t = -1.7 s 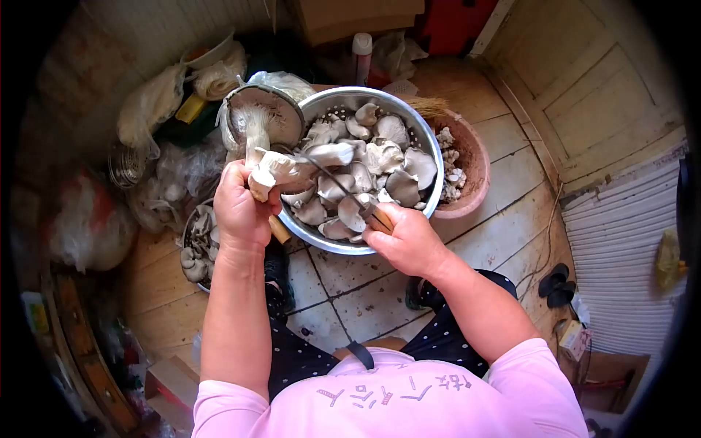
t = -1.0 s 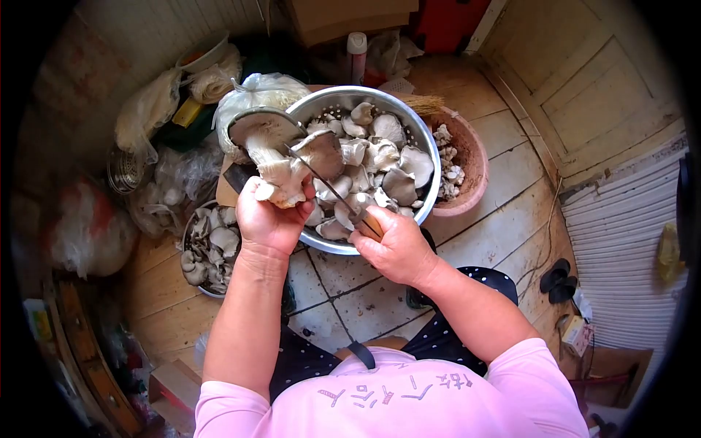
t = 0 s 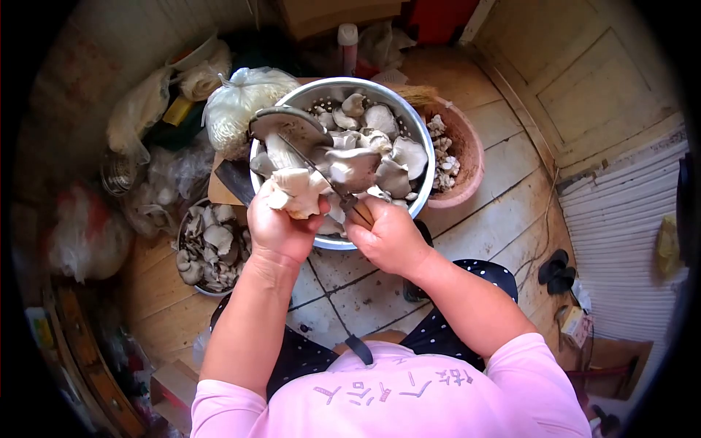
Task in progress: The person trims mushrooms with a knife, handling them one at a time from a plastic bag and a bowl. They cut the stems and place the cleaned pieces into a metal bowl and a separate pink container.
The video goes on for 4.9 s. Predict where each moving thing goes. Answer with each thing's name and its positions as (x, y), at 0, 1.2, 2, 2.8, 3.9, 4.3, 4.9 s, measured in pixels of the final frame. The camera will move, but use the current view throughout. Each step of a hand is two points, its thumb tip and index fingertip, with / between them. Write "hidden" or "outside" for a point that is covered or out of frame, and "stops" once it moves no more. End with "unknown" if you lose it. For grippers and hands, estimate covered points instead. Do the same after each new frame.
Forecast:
curved knife with wooden handle: (333, 187) (336, 186) (338, 176) (268, 344) (297, 346) (325, 329) (359, 293)
mushroom cluster with thick white stem: (292, 173) (306, 183) (291, 165) (311, 166) (473, 230) (490, 190) (376, 175)
left hand: (278, 174)/(299, 170) (294, 183)/(320, 183) (264, 165)/(284, 162) (282, 169)/(301, 161) (456, 234)/(460, 223) (483, 194)/(485, 183) (352, 170)/(369, 161)
right hand: (351, 223)/(356, 216) (349, 215)/(355, 205) (346, 221)/(351, 214) (294, 356)/(284, 347) (336, 368)/(331, 361) (374, 350)/(376, 339) (380, 323)/(376, 312)

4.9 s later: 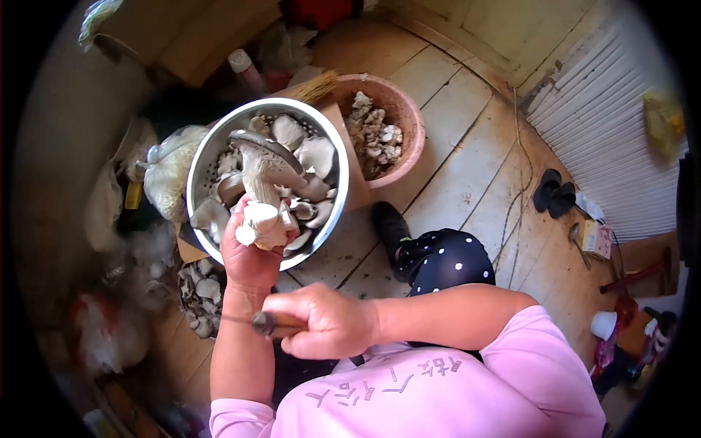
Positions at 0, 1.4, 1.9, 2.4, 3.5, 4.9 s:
curved knife with wooden handle: (254, 322) (255, 212) (255, 228) (252, 219) (267, 217) (269, 176)
mushroom cluster with thick white stem: (265, 199) (256, 215) (215, 212) (234, 215) (235, 202) (219, 209)
left hand: (237, 207)/(255, 189) (218, 236)/(233, 214) (177, 229)/(199, 209) (195, 227)/(217, 208) (194, 229)/(191, 218) (170, 222)/(170, 206)
right hand: (286, 343)/(275, 335) (285, 250)/(282, 230) (288, 262)/(291, 244) (283, 253)/(285, 232) (305, 248)/(301, 233) (301, 213)/(300, 197)

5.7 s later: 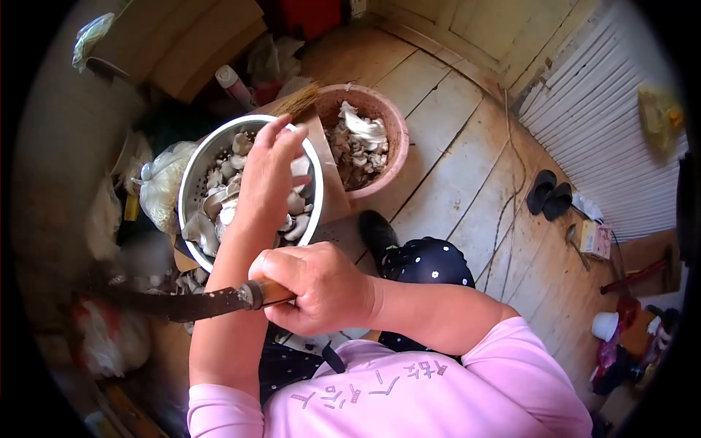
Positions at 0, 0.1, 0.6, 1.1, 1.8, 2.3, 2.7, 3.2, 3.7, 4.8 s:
curved knife with wooden handle: (208, 303) (208, 312) (202, 331) (201, 316) (264, 176) (235, 199) (193, 333) (215, 400) (213, 393) (216, 394)
mushroom cluster with thick white stem: (364, 128) (370, 145) stops
large steel colander of mushrooms: (250, 195) (250, 195) (250, 195) (255, 198) (238, 213) stops
left hand: (300, 132)/(293, 122) (287, 173)/(278, 153) (244, 292)/(240, 275) (292, 268)/(286, 260) (300, 170)/(296, 176) (296, 179)/(290, 173) (178, 372)/(177, 364) (285, 413)/(285, 411) (273, 404)/(277, 404) (263, 399)/(271, 397)
right hand: (270, 298)/(262, 276) (270, 306)/(262, 287) (248, 332)/(244, 320) (255, 323)/(244, 308) (286, 257)/(284, 252) (255, 275)/(254, 269) (239, 377)/(232, 369) (249, 425)/(244, 419) (245, 425)/(241, 418) (230, 424)/(227, 418)

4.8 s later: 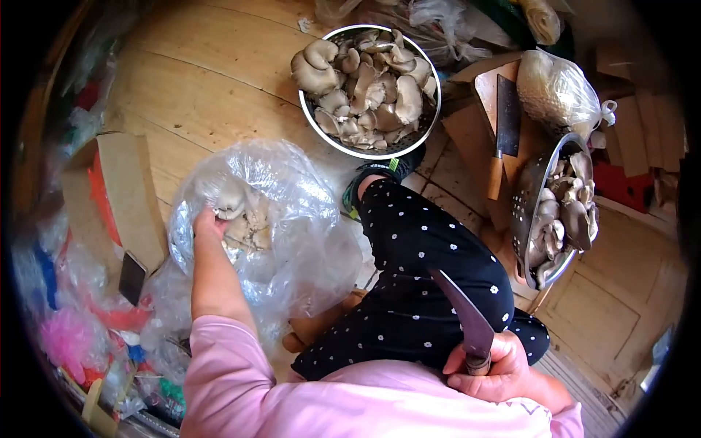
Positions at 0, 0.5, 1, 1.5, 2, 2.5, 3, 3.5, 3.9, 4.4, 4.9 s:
curved knife with wooden handle: (471, 322) (473, 316) (476, 322) (546, 341) (569, 341) (557, 359) (570, 375) (572, 356) (597, 310) (600, 264) (593, 262)
layered oyster mushroom cluster: (226, 198) (219, 210) (220, 266) (390, 383) (534, 364) (544, 381) (555, 392) (554, 363) (600, 298) (609, 198) (613, 199)
left hand: (210, 196)/(216, 202) (200, 205)/(204, 210) (208, 271)/(195, 261) (382, 420)/(381, 348) (526, 395)/(581, 378) (548, 402)/(567, 409) (554, 416)/(606, 390) (562, 400)/(568, 362) (611, 318)/(607, 293) (623, 214)/(613, 193) (626, 214)/(618, 194)
right hand: (446, 385)/(450, 373) (451, 385)/(452, 373) (450, 388)/(452, 376) (494, 388)/(497, 375) (546, 360)/(551, 337) (543, 370)/(552, 355) (557, 384)/(574, 360) (557, 365)/(568, 339) (570, 325)/(571, 314) (584, 287)/(587, 283) (583, 283)/(585, 273)

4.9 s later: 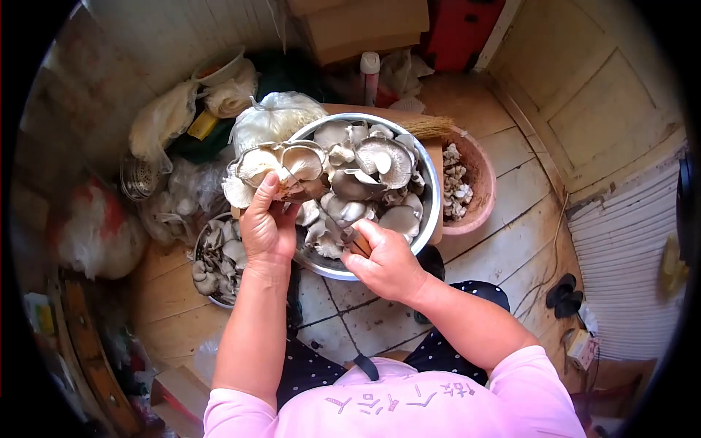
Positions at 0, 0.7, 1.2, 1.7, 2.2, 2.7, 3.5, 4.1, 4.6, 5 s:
curved knife with wooden handle: (334, 224) (331, 231) (336, 229) (338, 234) (353, 209) (339, 221) (354, 232) (344, 215) (351, 238) (340, 240)
layered oyster mushroom cluster: (276, 173) (273, 176) (282, 179) (277, 179) (277, 179) (292, 180) (313, 187) (318, 185) (312, 182) (292, 174)
left hand: (267, 176)/(271, 166) (268, 179)/(266, 169) (282, 182)/(278, 173) (272, 177)/(272, 173) (271, 176)/(271, 172) (285, 178)/(288, 174) (303, 188)/(311, 181) (296, 185)/(312, 178) (287, 182)/(305, 175) (262, 173)/(283, 161)
right hand: (349, 252)/(351, 236) (346, 262)/(348, 248) (350, 258)/(353, 244) (351, 261)/(357, 251) (357, 253)/(359, 244) (350, 264)/(352, 252) (360, 250)/(364, 235) (355, 250)/(360, 235) (354, 252)/(362, 244) (348, 264)/(357, 253)

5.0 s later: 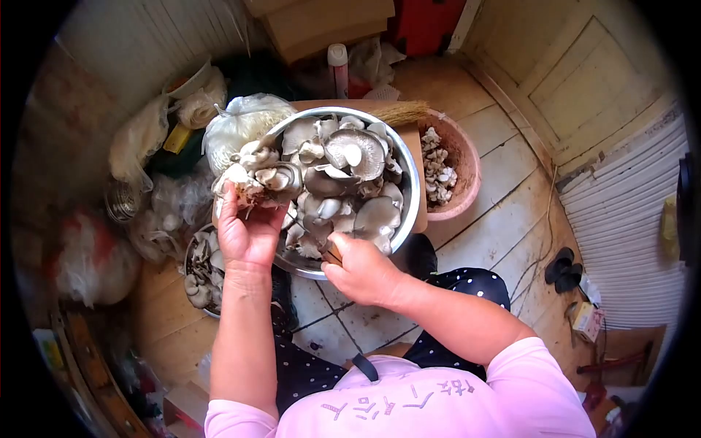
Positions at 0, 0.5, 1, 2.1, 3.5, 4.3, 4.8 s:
curved knife with wooden handle: (315, 241) (316, 227) (317, 230) (322, 239) (338, 250) (320, 235) (331, 241)
layered oyster mushroom cluster: (257, 178) (254, 186) (269, 185) (273, 184) (271, 187) (276, 194) (304, 201)
left hand: (226, 181)/(248, 167) (237, 181)/(248, 175) (234, 179)/(263, 162) (275, 200)/(262, 186) (272, 202)/(259, 191) (271, 199)/(264, 194) (281, 201)/(286, 199)
right hand: (326, 264)/(335, 252) (330, 262)/(334, 246) (330, 263)/(333, 245) (337, 265)/(338, 250) (349, 272)/(351, 258) (338, 280)/(343, 270) (347, 268)/(351, 256)

